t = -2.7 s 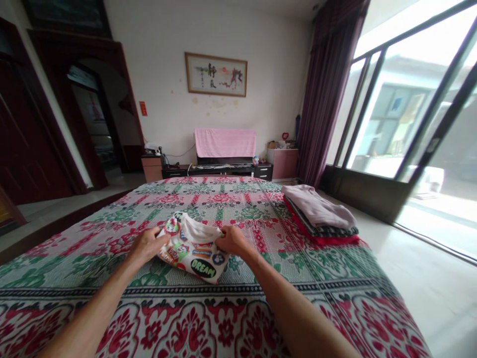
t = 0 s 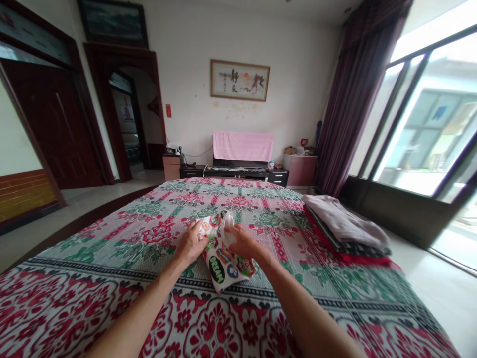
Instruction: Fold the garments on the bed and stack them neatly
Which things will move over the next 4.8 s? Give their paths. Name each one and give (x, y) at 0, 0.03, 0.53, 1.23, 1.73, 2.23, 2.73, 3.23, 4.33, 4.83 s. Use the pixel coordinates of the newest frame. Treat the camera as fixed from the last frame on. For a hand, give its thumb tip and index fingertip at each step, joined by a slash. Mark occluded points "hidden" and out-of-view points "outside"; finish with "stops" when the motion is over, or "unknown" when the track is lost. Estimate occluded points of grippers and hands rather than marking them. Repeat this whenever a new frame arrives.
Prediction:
white garment with colorful prints: (224, 255) (224, 254) (289, 236) (347, 218) stops
left hand: (206, 238)/(206, 219) (206, 238)/(207, 218) (266, 214)/(265, 196) (323, 208)/(310, 193) (241, 238)/(246, 235) (200, 247)/(203, 244) stops
right hand: (232, 248)/(222, 233) (232, 248)/(223, 233) (295, 229)/(285, 211) (357, 208)/(357, 192) (310, 219)/(304, 214) (270, 251)/(264, 252) stops

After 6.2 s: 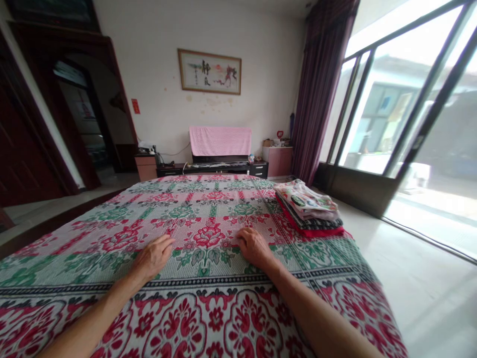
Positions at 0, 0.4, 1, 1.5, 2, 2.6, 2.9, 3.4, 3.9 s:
right hand: (242, 240)/(237, 240) (243, 239)/(237, 240) (242, 240)/(237, 239) (243, 239)/(237, 239) (243, 239)/(237, 239) (243, 240)/(237, 240) (243, 240)/(237, 239) (253, 223)/(246, 217) (294, 212)/(297, 197)

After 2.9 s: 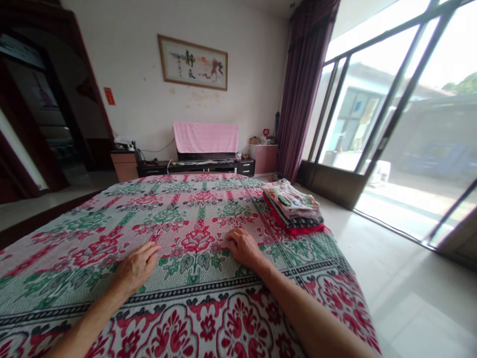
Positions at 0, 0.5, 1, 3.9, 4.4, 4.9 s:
white garment with colorful prints: (291, 196) (291, 196) (291, 196) (225, 210) (213, 211) (188, 208)
pale pink garment: (298, 213) (298, 213) (298, 213) (231, 232) (212, 230) (212, 230)
black and white striped sweater: (300, 222) (300, 222) (300, 222) (227, 240) (216, 241) (216, 241)
red garment: (303, 231) (303, 231) (303, 231) (244, 243) (229, 246) (229, 246)
left hand: (155, 255)/(160, 249) (156, 254)/(160, 249) (156, 254)/(160, 248) (209, 219)/(213, 214) (201, 225)/(201, 221) (158, 204)/(158, 206)
right hand: (233, 243)/(226, 242) (242, 225)/(235, 220) (281, 212)/(283, 197) (229, 213)/(229, 215) (225, 217)/(225, 213) (223, 209)/(217, 206)

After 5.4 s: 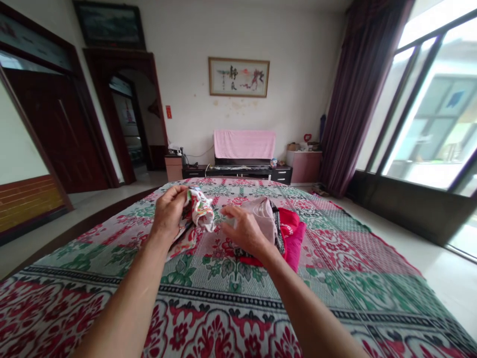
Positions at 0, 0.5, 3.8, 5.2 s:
white garment with colorful prints: (196, 212) (208, 229) (108, 234) (108, 234)
pale pink garment: (259, 219) (259, 219) (254, 226) (242, 250)
left hand: (192, 193)/(189, 191) (195, 190)/(193, 190) (168, 228)/(170, 232) (225, 221)/(222, 228)
right hand: (224, 224)/(220, 214) (231, 225)/(227, 203) (266, 215)/(265, 216) (236, 249)/(232, 248)

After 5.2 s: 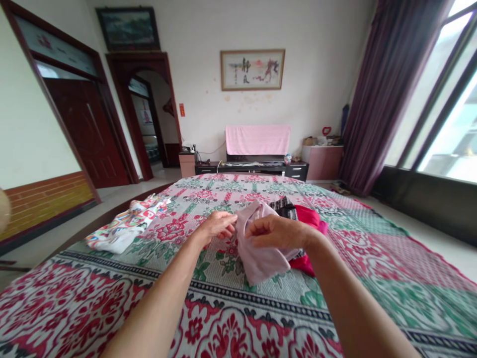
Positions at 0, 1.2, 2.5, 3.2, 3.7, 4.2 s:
pale pink garment: (259, 249) (262, 250) (191, 183) (187, 202) (146, 227) (146, 226)
left hand: (239, 217)/(235, 224) (248, 217)/(249, 221) (171, 111)/(177, 113) (125, 117)/(123, 112) (114, 211)/(114, 212) (170, 225)/(177, 216)
right hand: (252, 247)/(247, 246) (251, 220)/(246, 227) (277, 217)/(272, 216) (275, 221)/(271, 223) stops

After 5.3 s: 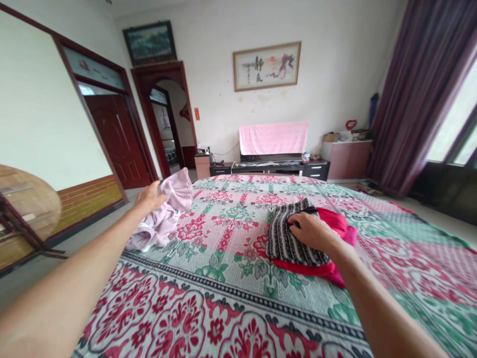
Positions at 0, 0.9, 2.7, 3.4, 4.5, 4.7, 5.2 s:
pale pink garment: (164, 211) (155, 231) stops
black and white striped sweater: (294, 237) (294, 235) (264, 228) (251, 228) (263, 246) (263, 254) (244, 198)
left hand: (165, 196)/(158, 185) (198, 224)/(199, 217) (242, 190)/(244, 190) (233, 193)/(231, 195) (250, 201)/(250, 190) (268, 223)/(272, 207) (223, 135)/(219, 137)
right hand: (292, 226)/(288, 228) (311, 224)/(309, 223) (294, 222)/(283, 200) (302, 201)/(295, 197) (292, 203)/(283, 198) (276, 209)/(268, 205) (307, 197)/(300, 190)

